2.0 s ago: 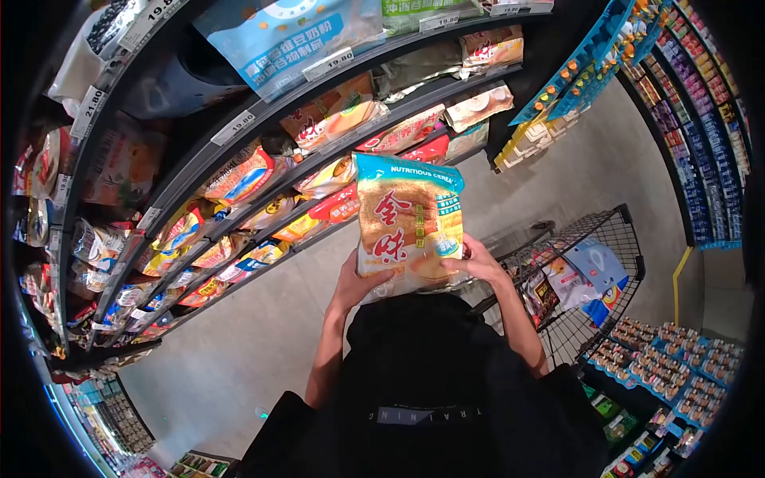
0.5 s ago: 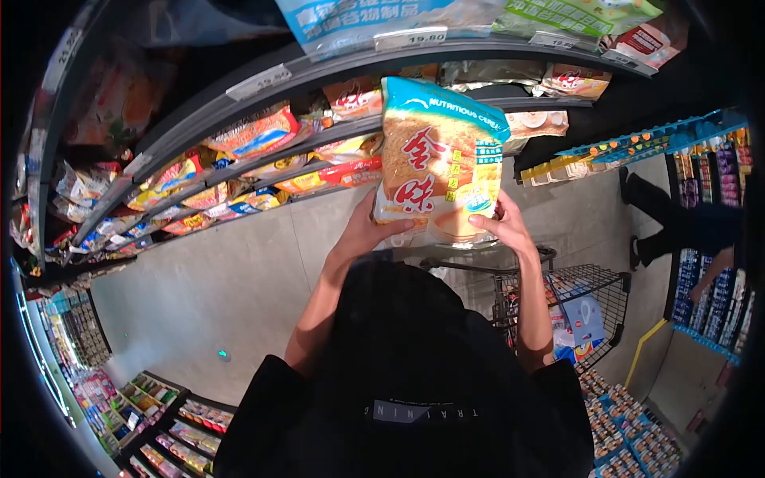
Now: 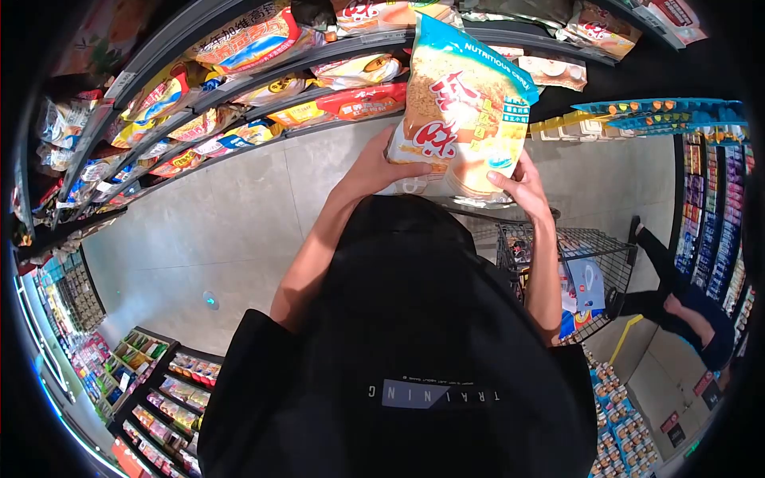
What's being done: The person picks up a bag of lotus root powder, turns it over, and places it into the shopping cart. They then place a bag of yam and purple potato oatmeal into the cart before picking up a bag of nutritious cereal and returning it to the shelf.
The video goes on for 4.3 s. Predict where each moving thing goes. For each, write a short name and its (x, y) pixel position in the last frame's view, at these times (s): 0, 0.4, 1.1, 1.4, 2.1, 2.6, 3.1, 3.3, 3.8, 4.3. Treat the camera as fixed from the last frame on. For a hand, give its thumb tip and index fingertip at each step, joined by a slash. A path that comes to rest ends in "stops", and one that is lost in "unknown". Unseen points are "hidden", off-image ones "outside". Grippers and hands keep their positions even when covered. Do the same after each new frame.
teal and orange cereal bag: (464, 114) (461, 138) (467, 26) (452, 11) (461, 18) (458, 24) (454, 19) (457, 18) (448, 12) (469, 12)
left hand: (428, 172)/(423, 134) (429, 201)/(418, 160) (441, 65)/(421, 42) (420, 21)/(406, 6) (427, 7)/(413, 11) (422, 5)/(401, 5) (420, 26)/(409, 12) (419, 28)/(407, 12) (404, 3)/(388, 10) (452, 26)/(435, 7)
right hand: (490, 175)/(497, 144) (489, 196)/(496, 161) (505, 65)/(510, 33) (502, 2)/outside (500, 33)/(511, 17) (500, 26)/(509, 14) (484, 37)/(497, 25) (481, 25)/(489, 17) (485, 0)/outside (507, 8)/(512, 3)

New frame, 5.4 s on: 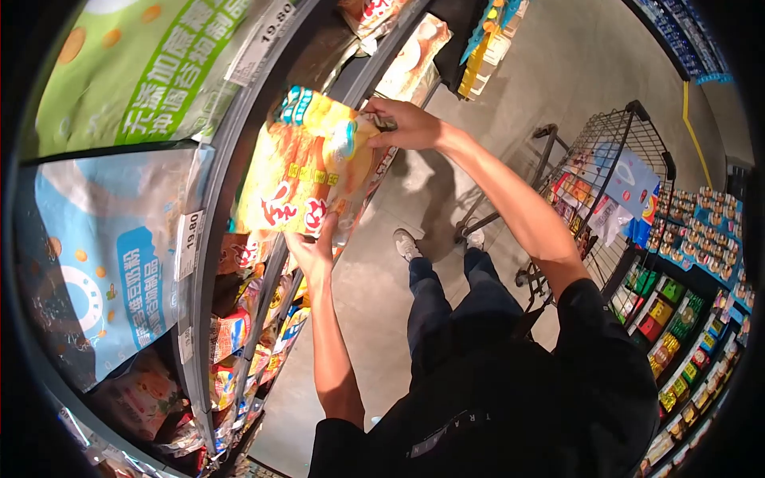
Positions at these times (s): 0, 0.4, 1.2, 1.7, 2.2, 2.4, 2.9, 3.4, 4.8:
teal and orange cereal bag: (305, 165) (314, 216) (354, 281) (355, 280) (364, 277) (368, 276) (390, 280) (396, 257) (298, 168)
left hand: (331, 215)/(306, 204) (323, 247)/(317, 236) (331, 323)/(327, 292) (335, 332)/(334, 301) (351, 320)/(337, 295) (351, 316)/(338, 292) (339, 308)/(357, 280) (364, 279)/(378, 268) (248, 189)/(259, 186)
right hand: (369, 144)/(360, 117) (382, 178)/(369, 154) (434, 222)/(431, 215) (461, 247)/(434, 223) (457, 241)/(455, 231) (455, 239)/(437, 213) (447, 267)/(427, 240) (455, 262)/(436, 240) (330, 133)/(319, 118)

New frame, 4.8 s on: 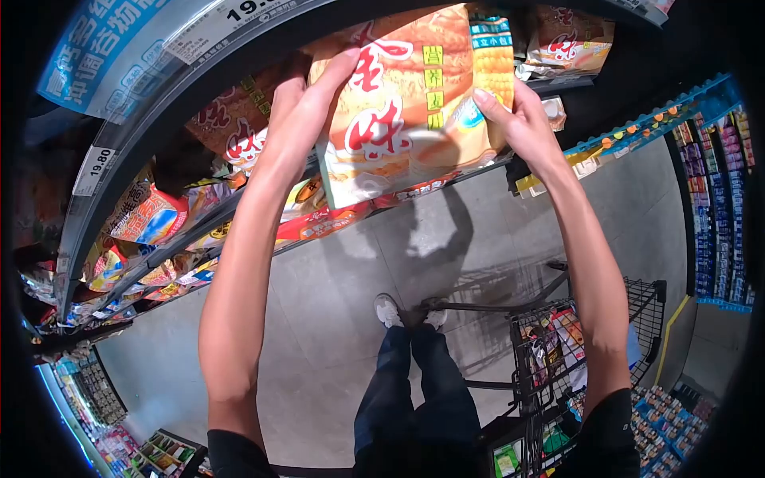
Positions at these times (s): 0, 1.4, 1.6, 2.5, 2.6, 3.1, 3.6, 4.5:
teal and orange cereal bag: (412, 98) (464, 299) (444, 320) (425, 417) (455, 338) (492, 241) (455, 284) (478, 191)
left hand: (352, 59)/(347, 81) (332, 363)/(359, 355) (317, 393)/(336, 390) (268, 440)/(251, 428) (293, 424)/(242, 345) (291, 153)/(284, 111) (302, 143)/(288, 115) (336, 200)/(395, 189)
right hand: (475, 98)/(469, 79) (474, 321)/(473, 286) (461, 343)/(459, 275) (531, 383)/(530, 345) (558, 350)/(556, 312) (562, 254)/(565, 232) (495, 285)/(496, 268) (544, 166)/(531, 148)

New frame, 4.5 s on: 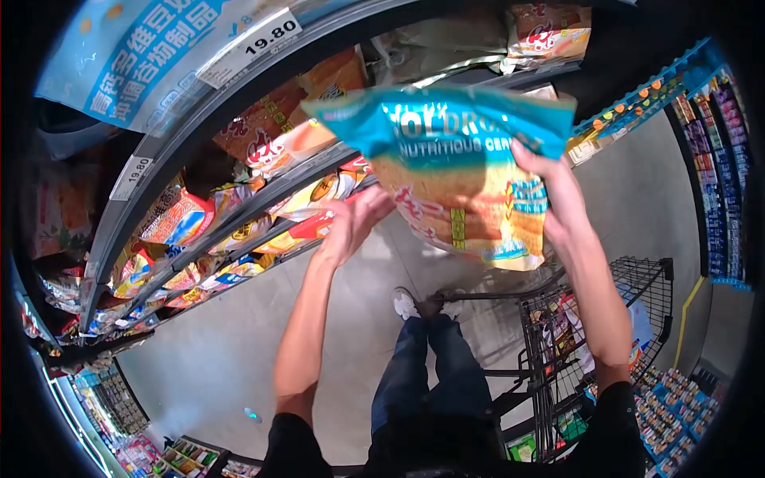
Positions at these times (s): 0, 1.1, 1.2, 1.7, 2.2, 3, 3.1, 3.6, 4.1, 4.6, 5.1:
teal and orange cereal bag: (460, 173) (431, 101) (423, 101) (407, 106) (396, 89) (436, 116) (444, 124) (469, 129) (437, 93) (406, 70) (416, 63)
left hand: (344, 191)/(395, 180) (390, 122)/(376, 100) (384, 117)/(367, 93) (391, 141)/(362, 112) (394, 131)/(349, 99) (414, 164)/(382, 129) (418, 173)/(383, 136) (424, 165)/(401, 130) (420, 100)/(408, 75) (392, 79)/(365, 88) (385, 65)/(370, 69)
right hand: (515, 147)/(505, 133) (483, 15)/(469, 25) (486, 26)/(470, 30) (475, 142)/(478, 86) (463, 113)/(469, 60) (479, 108)/(470, 89) (481, 118)/(474, 99) (505, 88)/(489, 77) (497, 36)/(485, 28) (474, 23)/(476, 36) (469, 91)/(493, 44)

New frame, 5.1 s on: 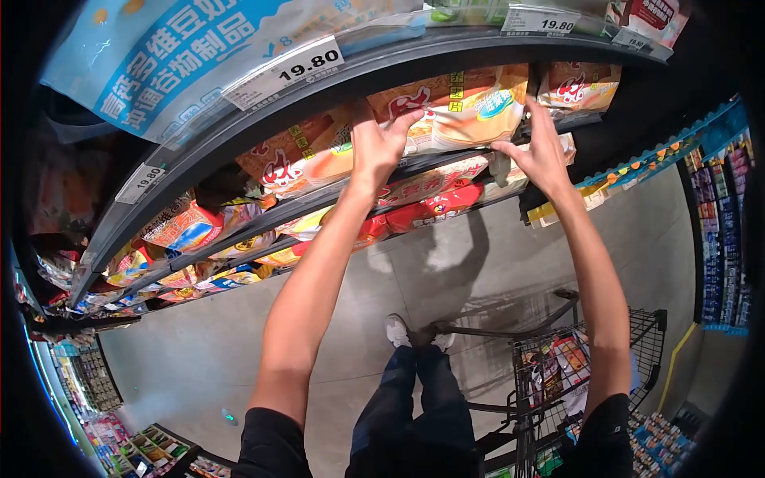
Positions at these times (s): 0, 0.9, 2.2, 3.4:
teal and orange cereal bag: (452, 110) (449, 107) (492, 133) (492, 133)
black wire shopping cart: (576, 368) (576, 368) (581, 402) (571, 415)
left hand: (419, 105)/(402, 105) (424, 139)/(374, 117) (529, 429)/(545, 415) (515, 459)/(525, 444)
right hand: (496, 140)/(526, 95) (508, 129)/(524, 103) (542, 431)/(543, 425) (531, 456)/(531, 451)

